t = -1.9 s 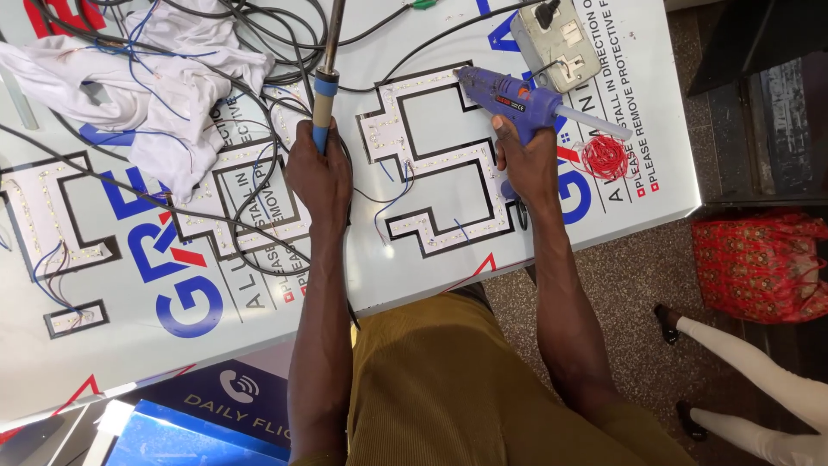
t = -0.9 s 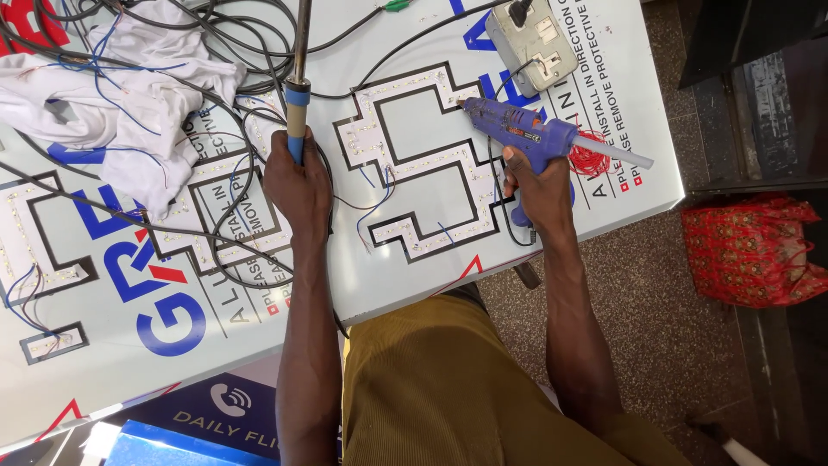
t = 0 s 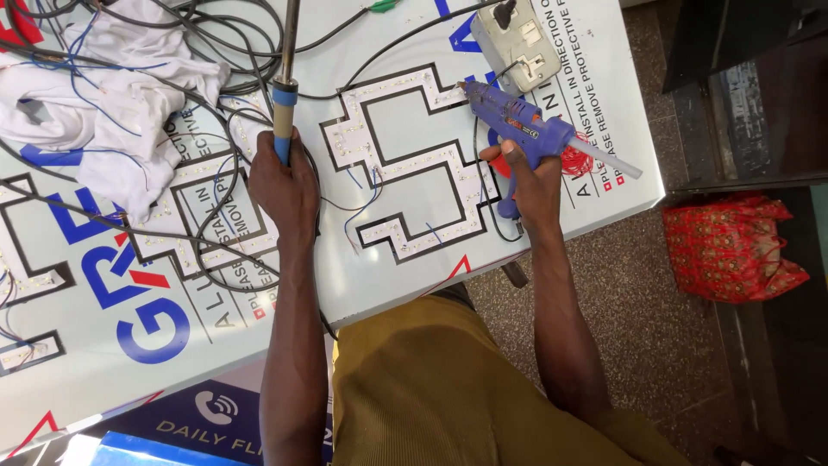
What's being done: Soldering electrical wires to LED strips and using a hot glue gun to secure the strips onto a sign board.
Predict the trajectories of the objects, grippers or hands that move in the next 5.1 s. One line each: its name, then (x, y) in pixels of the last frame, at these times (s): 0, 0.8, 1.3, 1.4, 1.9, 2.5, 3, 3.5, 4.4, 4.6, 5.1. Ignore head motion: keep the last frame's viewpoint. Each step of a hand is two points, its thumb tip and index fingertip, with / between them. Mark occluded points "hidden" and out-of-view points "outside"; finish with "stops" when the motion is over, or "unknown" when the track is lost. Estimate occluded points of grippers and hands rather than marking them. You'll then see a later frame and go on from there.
purple hot glue gun: (520, 123) (519, 127) (521, 127) (538, 122) (510, 108) (526, 157) (518, 191) (510, 194) (513, 197) (514, 205) (545, 216)
right hand: (509, 135)/(496, 153) (504, 141)/(498, 170) (519, 144)/(503, 172) (546, 143)/(514, 158) (512, 129)/(487, 131) (527, 169)/(511, 158) (502, 206)/(494, 218) (491, 214)/(489, 221) (497, 214)/(494, 236) (495, 222)/(500, 241) (534, 239)/(524, 234)

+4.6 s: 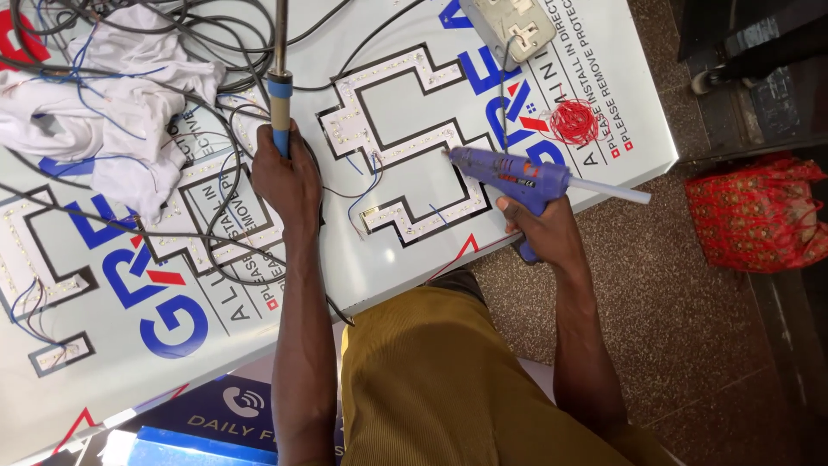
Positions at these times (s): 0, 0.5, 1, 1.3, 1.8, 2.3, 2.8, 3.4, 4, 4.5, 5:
soldering iron with blue and grey handle: (279, 85) (276, 86) (278, 87) (277, 87) (276, 87) (275, 87) (275, 90) (280, 90) (306, 158) (316, 171) (313, 171)
purple hot glue gun: (515, 177) (549, 187) (531, 189) (529, 191) (538, 187) (559, 189) (554, 196) (555, 195) (547, 198) (540, 204) (545, 196)
left hand: (287, 126)/(288, 143) (284, 125)/(286, 143) (286, 124)/(288, 145) (284, 124)/(287, 143) (284, 125)/(288, 147) (282, 124)/(287, 149) (282, 125)/(288, 148) (285, 126)/(290, 144) (312, 184)/(314, 186) (319, 192)/(322, 193) (317, 194)/(318, 194)
right hand: (497, 197)/(503, 216) (540, 211)/(530, 208) (511, 206)/(516, 232) (508, 214)/(511, 234) (527, 212)/(531, 196) (547, 203)/(539, 210) (549, 220)/(553, 214) (548, 217)/(549, 202) (547, 226)/(547, 210) (531, 224)/(533, 212) (539, 223)/(537, 207)

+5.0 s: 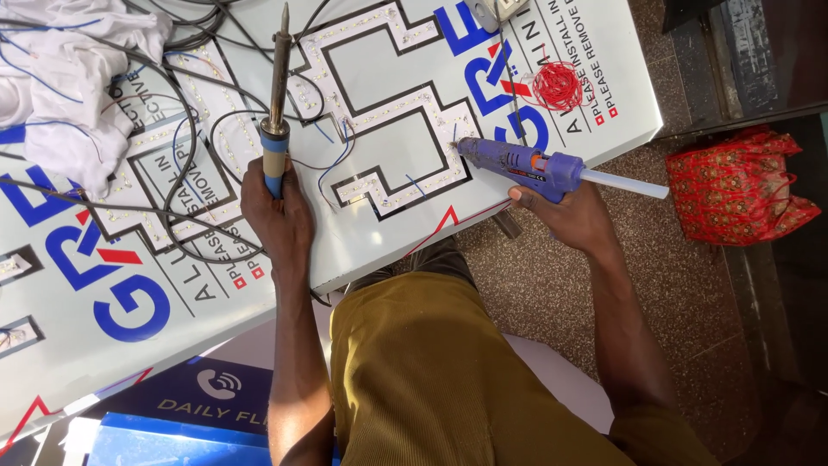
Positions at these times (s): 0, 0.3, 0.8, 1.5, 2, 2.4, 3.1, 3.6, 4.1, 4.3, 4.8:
soldering iron with blue and grey handle: (274, 138) (276, 142) (293, 186) (285, 186) (293, 180) stops
purple hot glue gun: (523, 164) (538, 159) (538, 172) (529, 177) (535, 165) (485, 188) (474, 202) (454, 191) (412, 190) (416, 192) (433, 185)
left hand: (280, 164)/(281, 165) (281, 164)/(282, 165) (302, 205)/(310, 204) (301, 211)/(308, 214) (305, 206)/(308, 213) (304, 208)/(307, 211) (308, 205)/(306, 206) (310, 204)/(308, 206) (309, 203)/(306, 204) (308, 204)/(306, 204) (308, 206)/(310, 212)
right hand: (516, 193)/(515, 176) (527, 194)/(525, 173) (541, 199)/(529, 180) (539, 208)/(535, 194) (534, 188)/(531, 176) (490, 216)/(486, 185) (481, 232)/(474, 207) (451, 222)/(445, 204) (411, 209)/(428, 214) (416, 217)/(426, 214) (437, 204)/(447, 201)

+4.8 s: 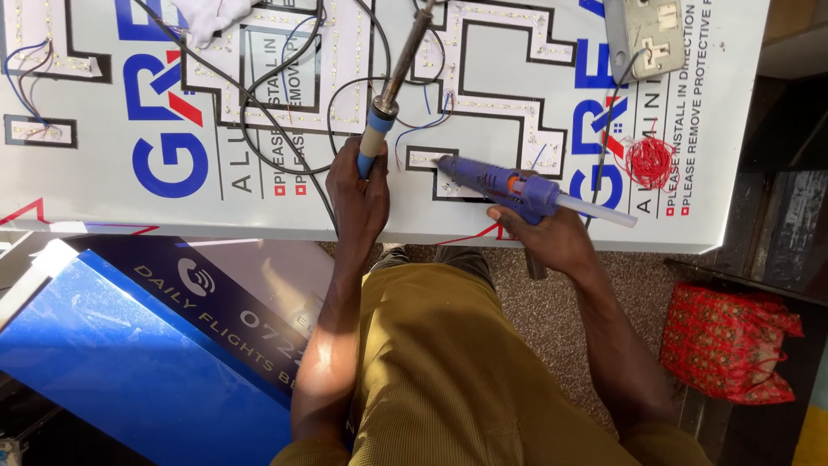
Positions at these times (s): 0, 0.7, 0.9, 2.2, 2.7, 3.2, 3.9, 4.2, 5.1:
soldering iron with blue and grey handle: (380, 118) (381, 112) (380, 116) (370, 117) (336, 120) (354, 109) outside outside outside
purple hot glue gun: (502, 186) (545, 186) (535, 198) (526, 208) (515, 212) (518, 213) (462, 167) (425, 152) (426, 144)
left hand: (379, 147)/(378, 154) (382, 146)/(385, 154) (380, 148)/(383, 155) (375, 153)/(387, 160) (360, 152)/(373, 159) (378, 152)/(388, 158) outside (259, 13)/(270, 40) outside
right hand: (498, 205)/(504, 208) (523, 208)/(514, 197) (506, 219)/(521, 196) (520, 229)/(501, 221) (514, 235)/(494, 234) (520, 235)/(497, 236) (437, 188)/(440, 172) (405, 176)/(417, 157) (403, 164)/(404, 159)

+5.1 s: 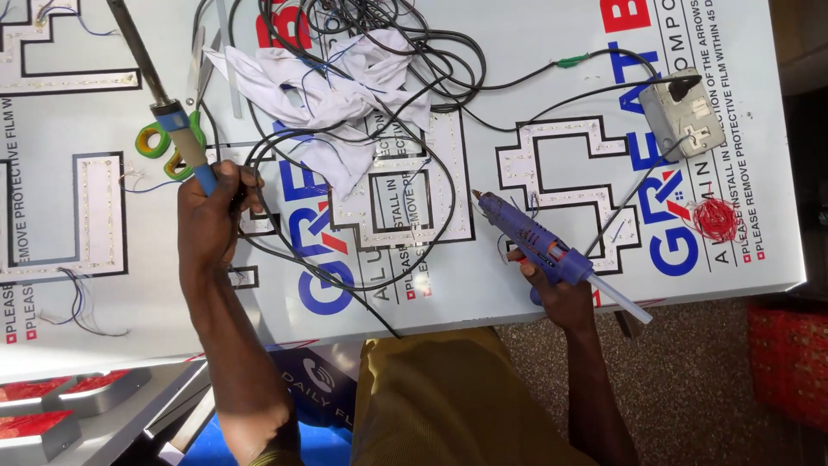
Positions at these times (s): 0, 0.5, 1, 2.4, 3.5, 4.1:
soldering iron with blue and grey handle: (171, 118) (448, 191) (433, 186) (266, 130) (498, 58) (486, 14)
purple hot glue gun: (534, 241) (570, 225) (569, 227) (516, 220) (521, 224) (481, 191)
left hand: (228, 157)/(249, 183) (438, 229)/(437, 245) (453, 220)/(466, 232) (276, 172)/(286, 165) (480, 107)/(480, 117) (460, 63)/(461, 66)
right hand: (520, 260)/(514, 253) (559, 241)/(546, 228) (564, 240)/(547, 232) (503, 243)/(501, 233) (513, 247)/(505, 227) (475, 210)/(486, 205)

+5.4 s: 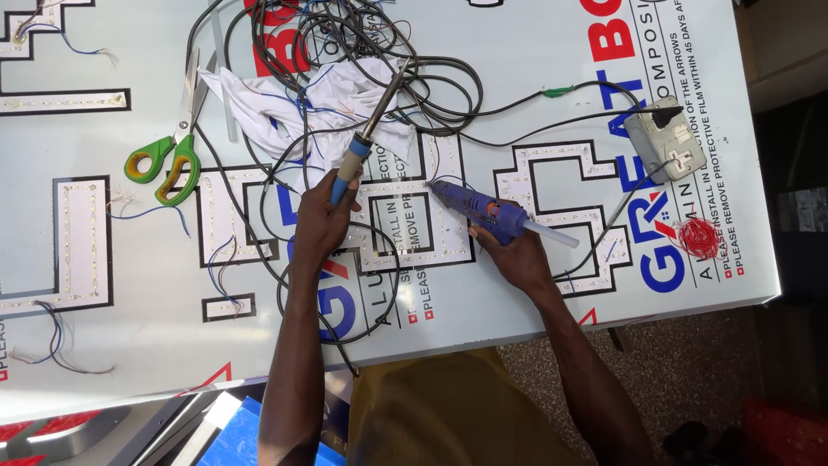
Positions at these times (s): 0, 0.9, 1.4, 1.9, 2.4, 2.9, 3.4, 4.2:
purple hot glue gun: (481, 210) (483, 210) (490, 212) (482, 209) (480, 207) (476, 208) (478, 204) (503, 207)
right hand: (474, 234)/(490, 210) (472, 231)/(496, 203) (477, 229)/(494, 216) (472, 229)/(495, 200) (469, 225)/(490, 202) (467, 221)/(483, 203) (467, 217)/(490, 185) (488, 227)/(513, 193)

